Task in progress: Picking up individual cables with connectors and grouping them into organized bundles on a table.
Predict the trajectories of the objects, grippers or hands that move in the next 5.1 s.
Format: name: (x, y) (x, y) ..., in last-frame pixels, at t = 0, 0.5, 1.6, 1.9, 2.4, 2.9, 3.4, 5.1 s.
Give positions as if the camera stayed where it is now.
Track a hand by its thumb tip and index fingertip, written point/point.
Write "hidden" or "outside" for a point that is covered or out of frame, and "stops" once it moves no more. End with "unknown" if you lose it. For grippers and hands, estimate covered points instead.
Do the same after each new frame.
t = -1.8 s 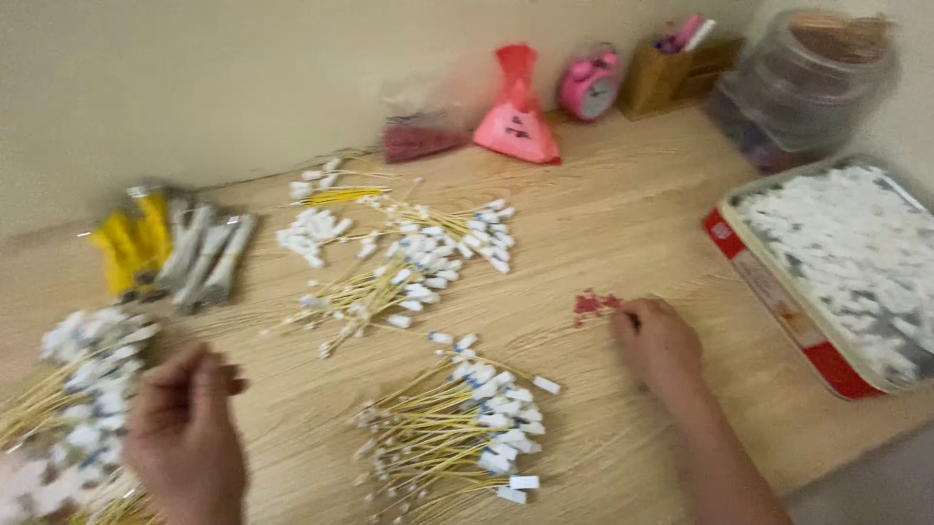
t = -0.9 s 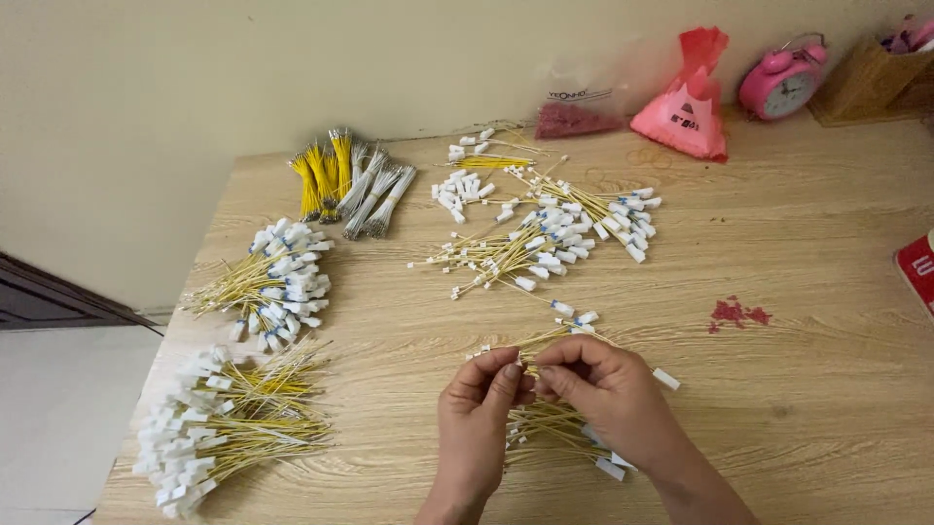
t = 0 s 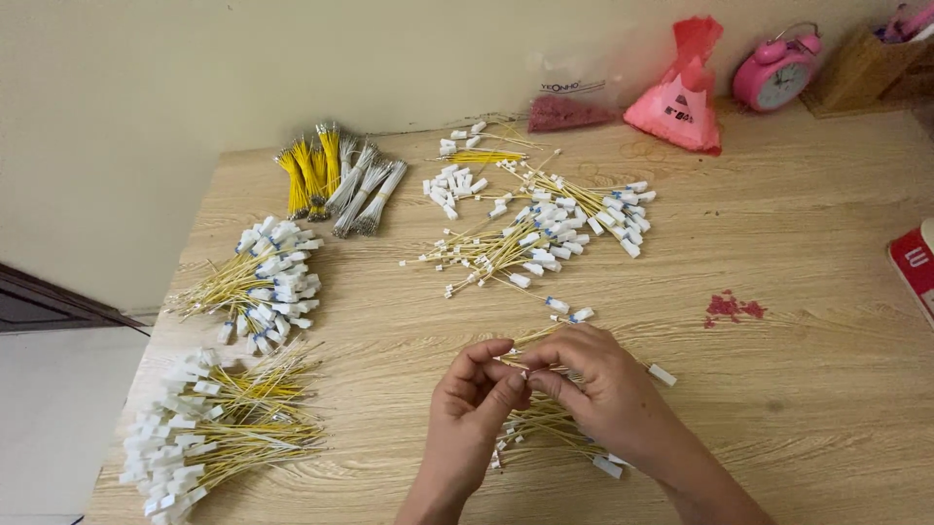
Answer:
bundle of yellow cables with white connectors: (552, 420) (552, 420) (552, 420) (552, 420) (552, 420) (552, 420) (550, 399) (582, 421)
yellow cable with white connectors: (525, 372) (521, 374) (516, 385) (514, 368) (592, 367) (627, 303) hidden hidden
left hand: (514, 378)/(510, 346) (511, 376)/(507, 345) (507, 393)/(501, 351) (504, 374)/(501, 337) (490, 381)/(478, 346) (497, 424)/(444, 335) (483, 338)/(481, 333) unknown
right hand: (531, 379)/(530, 365) (531, 377)/(530, 369) (531, 391)/(525, 387) (531, 372)/(517, 363) (632, 364)/(644, 355) (670, 345)/(676, 337) (572, 394)/(577, 375) (575, 439)/(566, 404)

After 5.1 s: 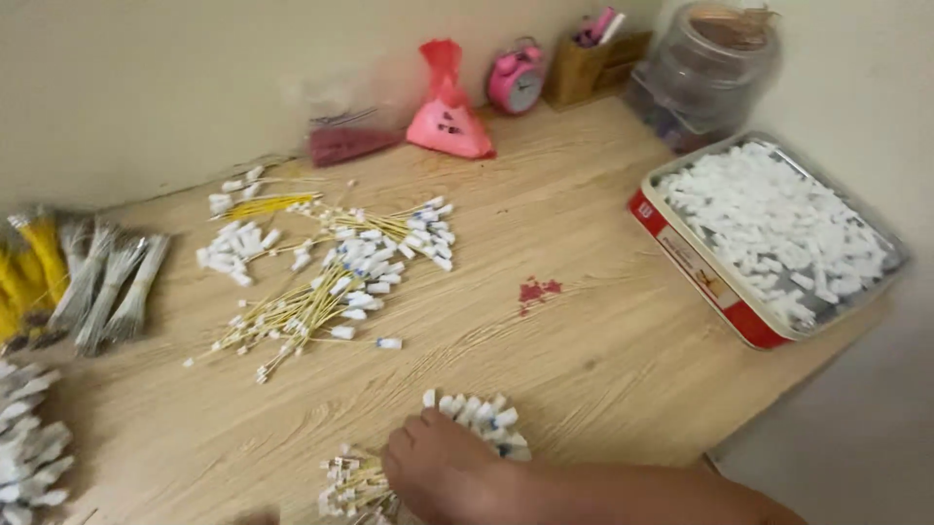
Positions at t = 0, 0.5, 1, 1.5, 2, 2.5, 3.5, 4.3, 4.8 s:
bundle of yellow cables with white connectors: (423, 464) (560, 385) (676, 290) (631, 282) stops
loose pile of yellow cables with white and blue connectors: (314, 303) (314, 303) (314, 303) (314, 303) (327, 301) (317, 317) (311, 331) stops
yellow cable with white connectors: hidden hidden hidden hidden hidden hidden hidden (189, 380) (331, 451)
right hand: (416, 489)/(400, 455) (543, 363)/(527, 334) (661, 280)/(660, 266) (531, 300)/(552, 260) (466, 310)/(483, 271) (488, 302)/(484, 283) (532, 299)/(532, 288) (514, 333)/(512, 321) (500, 345)/(492, 332)

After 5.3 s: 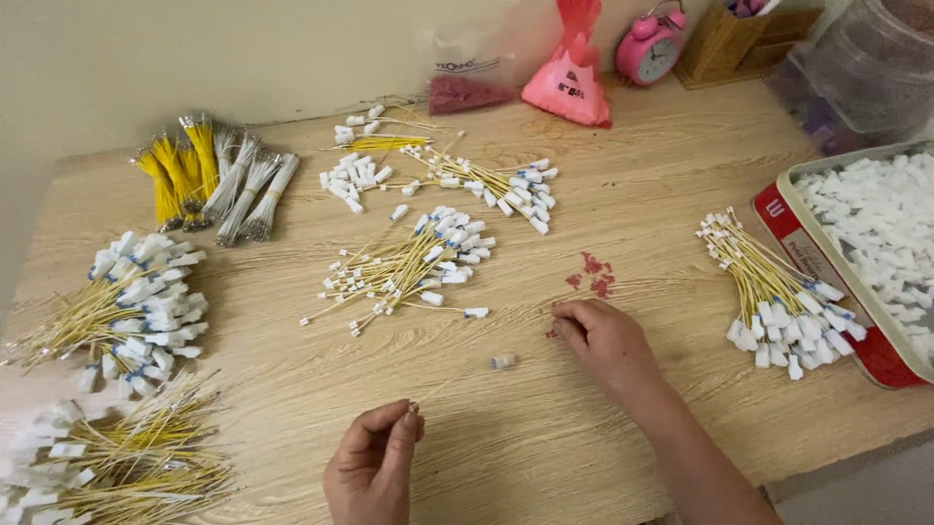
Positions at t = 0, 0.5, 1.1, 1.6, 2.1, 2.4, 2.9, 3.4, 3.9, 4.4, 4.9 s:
yellow cable with white connectors: (458, 379) (470, 385) (426, 393) (427, 399) (430, 406) (431, 408) (431, 408) (434, 412) (432, 412) (431, 414) (414, 405)
left hand: (408, 422)/(406, 410) (416, 405)/(418, 394) (410, 400)/(405, 379) (422, 404)/(414, 382) (421, 411)/(415, 385) (420, 412)/(416, 388) (422, 415)/(416, 390) (432, 419)/(428, 394) (425, 416)/(421, 390) (421, 418)/(415, 384) (370, 383)/(369, 363)
right hand: (556, 326)/(557, 315) (534, 323)/(542, 321) (453, 405)/(441, 391) (440, 404)/(425, 388) (440, 415)/(438, 406) (441, 414)/(435, 407) (444, 415)/(436, 403) (447, 422)/(440, 412) (444, 418)/(440, 409) (451, 420)/(437, 411) (425, 412)/(414, 398)

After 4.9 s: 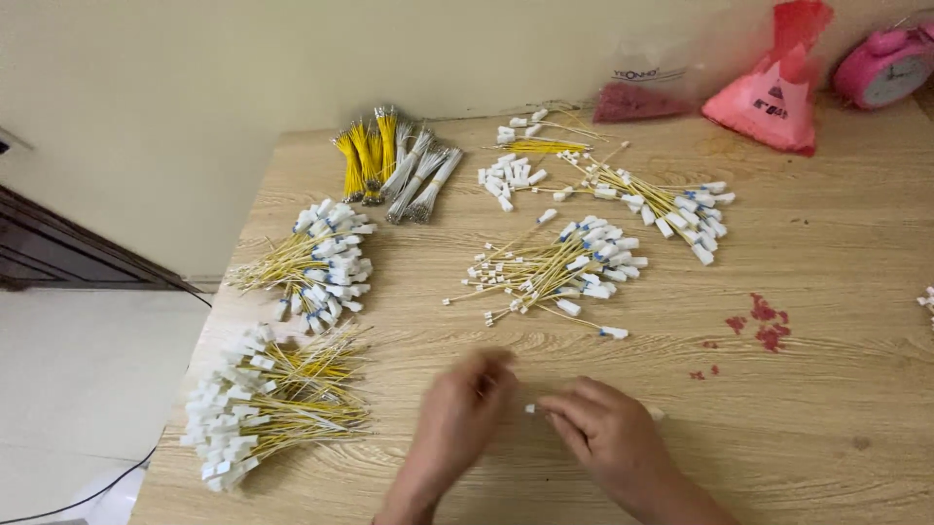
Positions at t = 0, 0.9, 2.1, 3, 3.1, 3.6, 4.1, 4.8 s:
yellow cable with white connectors: (546, 408) (586, 405) stops
yellow cable with white connectors: hidden hidden (593, 368) (567, 405) (568, 404) (566, 409) (561, 402) (593, 409)
left hand: (503, 374)/(504, 354) (466, 272)/(460, 269) (556, 402)/(558, 386) (556, 410)/(552, 388) (557, 411)/(553, 388) (558, 412)/(555, 390) (559, 413)/(559, 391) (496, 264)/(495, 250)
right hand: (552, 418)/(543, 401) (709, 392)/(711, 382) (618, 426)/(611, 410) (585, 419)/(580, 403) (586, 420)/(580, 403) (579, 426)/(579, 413) (578, 420)/(569, 410) (751, 397)/(755, 385)

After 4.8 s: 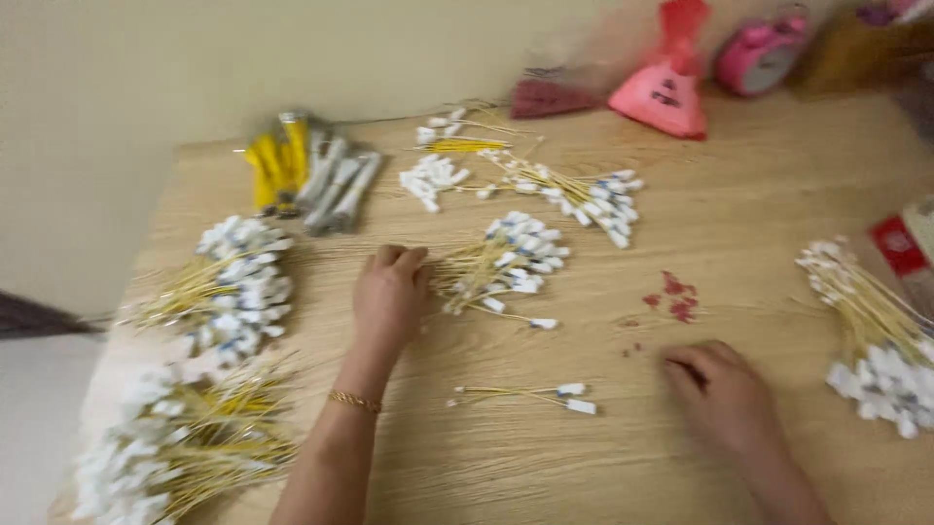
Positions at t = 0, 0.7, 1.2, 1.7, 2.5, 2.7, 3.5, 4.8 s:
yellow cable with white connectors: hidden (460, 261) (516, 323) (510, 397) (518, 416) (516, 415) (522, 404) hidden
left hand: (424, 269)/(422, 254) (458, 242)/(451, 238) (471, 345)/(473, 336) (498, 409)/(500, 392) (511, 427)/(505, 398) (505, 424)/(498, 386) (382, 313)/(371, 295) (473, 382)/(480, 375)
right hand: (671, 366)/(674, 354) (637, 365)/(642, 358) (611, 383)/(606, 375) (528, 420)/(524, 403) (529, 435)/(530, 421) (533, 438)/(526, 424) (629, 355)/(624, 340) (528, 414)/(517, 401)

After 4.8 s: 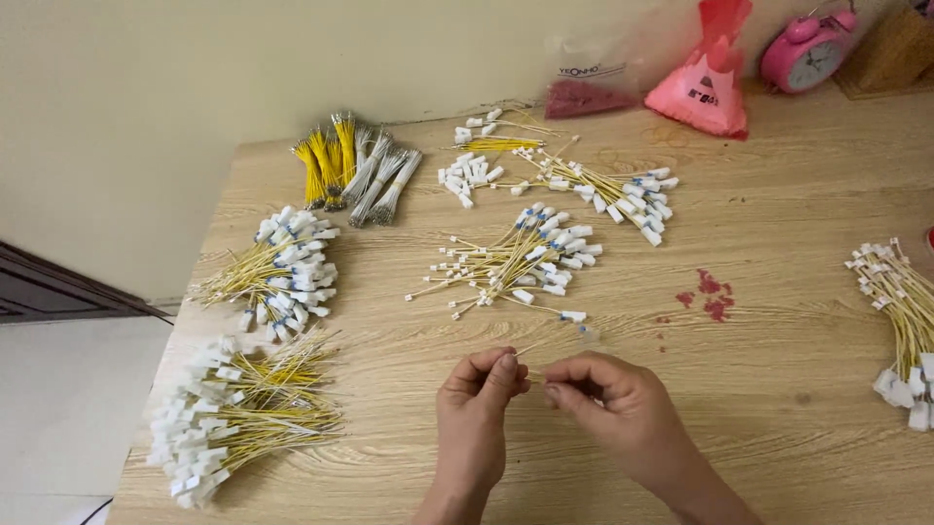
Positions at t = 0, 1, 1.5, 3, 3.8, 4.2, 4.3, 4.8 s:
yellow cable with white connectors: (546, 341) (531, 384) (526, 383) (560, 398) hidden hidden hidden hidden
yellow cable with white connectors: hidden hidden hidden (440, 337) (543, 374) (542, 384) (543, 388) (540, 396)
left hand: (507, 360)/(513, 355) (518, 383)/(515, 362) (512, 380)/(506, 356) (400, 284)/(395, 274) (530, 380)/(531, 369) (536, 391)/(533, 366) (538, 393)/(534, 367) (534, 399)/(532, 365)
right hand: (559, 393)/(549, 380) (537, 393)/(541, 383) (539, 388)/(528, 378) (661, 342)/(666, 340) (566, 388)/(560, 375) (555, 392)/(554, 378) (554, 395)/(554, 382) (547, 404)/(549, 394)

